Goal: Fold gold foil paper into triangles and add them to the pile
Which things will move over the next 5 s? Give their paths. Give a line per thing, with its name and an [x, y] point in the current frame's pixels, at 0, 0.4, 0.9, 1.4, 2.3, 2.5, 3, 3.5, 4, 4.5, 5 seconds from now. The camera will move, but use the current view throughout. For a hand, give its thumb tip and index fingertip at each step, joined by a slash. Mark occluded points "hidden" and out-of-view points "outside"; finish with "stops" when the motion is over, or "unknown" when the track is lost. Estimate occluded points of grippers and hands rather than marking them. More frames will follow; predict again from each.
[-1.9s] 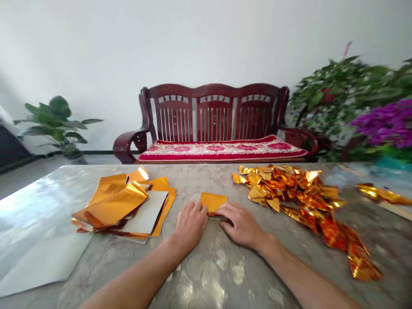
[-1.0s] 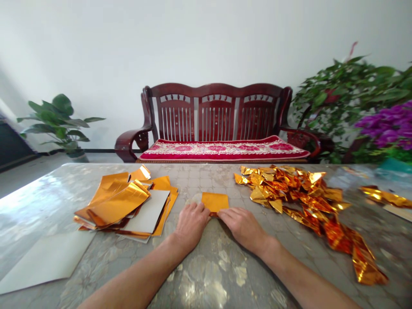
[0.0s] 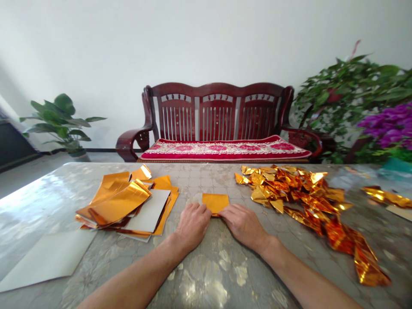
small gold foil sheet with white back: [216, 205] [215, 205] [216, 205] [216, 206] [217, 205] [212, 197] [214, 201] [219, 213] [221, 202] [219, 206] [218, 208]
left hand: [209, 215]/[208, 219] [209, 215]/[208, 219] [209, 213]/[207, 218] [208, 211]/[205, 218] [210, 211]/[207, 215] [204, 206]/[206, 207] [224, 225]/[221, 220] [214, 213]/[218, 214] [211, 212]/[216, 211] [214, 214]/[211, 219] [210, 213]/[211, 217]
right hand: [223, 216]/[219, 217] [223, 216]/[218, 215] [224, 214]/[223, 217] [224, 213]/[226, 217] [228, 207]/[226, 205] [228, 206]/[229, 203] [225, 207]/[222, 211] [227, 210]/[222, 207] [229, 215]/[220, 213] [225, 215]/[225, 219] [224, 214]/[222, 216]

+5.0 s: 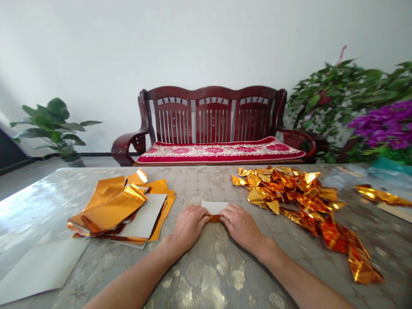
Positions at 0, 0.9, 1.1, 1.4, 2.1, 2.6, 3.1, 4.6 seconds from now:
left hand: [207, 217]/[208, 221] [206, 216]/[207, 212] [207, 216]/[206, 212] [210, 217]/[211, 220] [208, 225]/[210, 227] [207, 229]/[209, 229] [206, 229]/[210, 229] [204, 227]/[211, 225]
right hand: [221, 217]/[218, 219] [221, 216]/[218, 213] [221, 216]/[218, 213] [221, 215]/[217, 209] [219, 222]/[217, 222] [225, 225]/[222, 224] [227, 224]/[222, 225] [228, 220]/[223, 223]

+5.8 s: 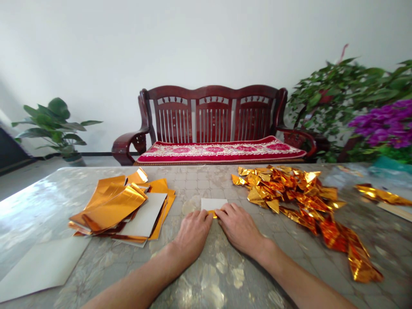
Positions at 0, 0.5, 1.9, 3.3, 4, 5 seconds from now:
small gold foil sheet with white back: [213, 208] [213, 207] [214, 207] [214, 212] [213, 216] [214, 223]
left hand: [207, 225]/[212, 220] [206, 225]/[210, 223] [204, 225]/[211, 222] [207, 218]/[211, 212] [208, 221]/[211, 216] [203, 220]/[213, 211]
right hand: [221, 219]/[216, 216] [222, 219]/[217, 216] [221, 219]/[217, 215] [215, 227]/[211, 230] [215, 228]/[212, 232] [225, 218]/[217, 220]

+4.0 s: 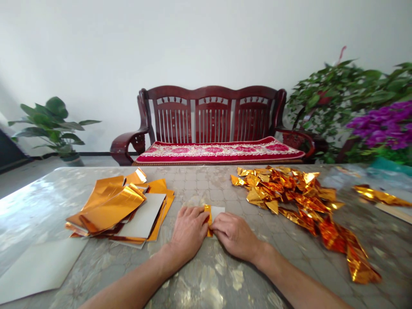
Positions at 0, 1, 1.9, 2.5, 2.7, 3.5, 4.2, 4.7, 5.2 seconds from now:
left hand: [207, 221]/[211, 217] [202, 221]/[212, 212] [217, 236]/[228, 236] [218, 239]/[227, 233] [214, 233]/[218, 230] stops
right hand: [215, 229]/[211, 233] [224, 219]/[217, 221] [221, 223]/[219, 224] [225, 220]/[222, 222] [224, 218]/[222, 222] [222, 219]/[221, 221] [223, 218]/[221, 221] [223, 218]/[221, 221] [222, 225]/[221, 222]

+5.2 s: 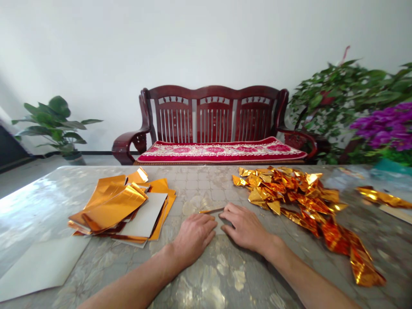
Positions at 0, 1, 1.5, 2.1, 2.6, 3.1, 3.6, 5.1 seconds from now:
left hand: [214, 231]/[217, 229] [216, 237]/[216, 229] [215, 234]/[216, 230] [213, 227]/[216, 228] [212, 226]/[216, 227] [211, 224]/[216, 224] [213, 227]/[217, 222] [209, 218]/[206, 226]
right hand: [223, 225]/[223, 222] [224, 222]/[223, 224] [223, 224]/[222, 225] [230, 226]/[221, 222] [234, 223]/[220, 220] [224, 233]/[217, 220] [220, 223]/[216, 221] [222, 216]/[223, 222]

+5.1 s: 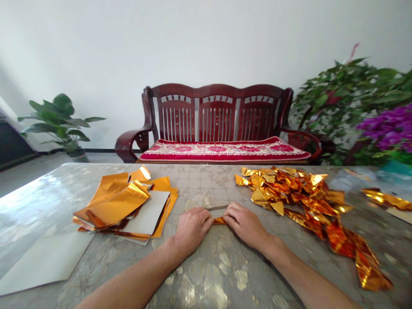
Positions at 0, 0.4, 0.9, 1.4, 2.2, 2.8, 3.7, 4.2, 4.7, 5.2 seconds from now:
left hand: [212, 217]/[208, 225] [212, 218]/[209, 226] [211, 218]/[209, 224] [210, 216]/[207, 222] [209, 213]/[204, 218] [203, 210]/[200, 218] [203, 210]/[198, 215] [206, 212]/[206, 216] [211, 225]/[217, 220] [210, 225]/[213, 221]
right hand: [224, 215]/[225, 221] [225, 215]/[226, 221] [225, 216]/[226, 221] [225, 215]/[226, 220] [223, 212]/[224, 216] [224, 212]/[224, 216] [225, 212]/[224, 214] [225, 211]/[226, 212] [231, 206]/[231, 209] [218, 228]/[212, 215]

